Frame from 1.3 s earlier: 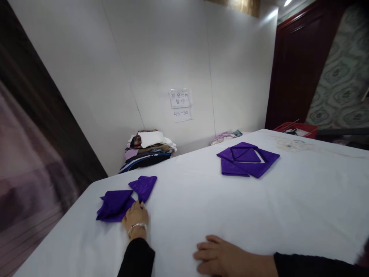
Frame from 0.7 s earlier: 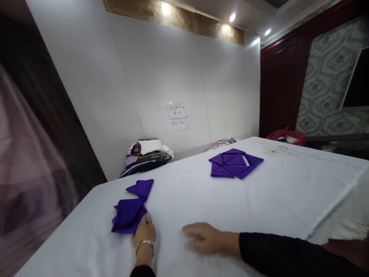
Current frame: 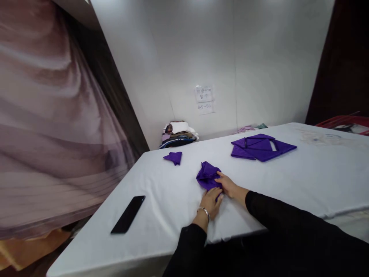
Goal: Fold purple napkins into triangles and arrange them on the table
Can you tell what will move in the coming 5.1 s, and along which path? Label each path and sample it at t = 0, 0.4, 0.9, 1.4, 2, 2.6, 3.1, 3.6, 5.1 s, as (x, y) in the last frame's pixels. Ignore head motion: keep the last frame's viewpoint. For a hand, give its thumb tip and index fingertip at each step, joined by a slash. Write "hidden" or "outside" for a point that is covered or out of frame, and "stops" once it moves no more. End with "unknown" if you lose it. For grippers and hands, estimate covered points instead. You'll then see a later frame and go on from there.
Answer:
small folded purple napkin: (206, 173) (206, 172) (190, 164) (179, 162) (166, 161) stops
large triangular purple napkin: (212, 185) (219, 194) (210, 186) (213, 180) (217, 177) (218, 182) (216, 173) stops
left hand: (222, 196)/(224, 190) (209, 187)/(204, 179) (184, 170)/(185, 168) unknown
right hand: (215, 180)/(216, 171) (216, 184)/(214, 172) (216, 182)/(211, 177) (218, 176)/(215, 172) (219, 170)/(220, 163) (216, 174)/(212, 169) (223, 167)/(222, 159) (215, 175)/(217, 181) (223, 164)/(223, 167)

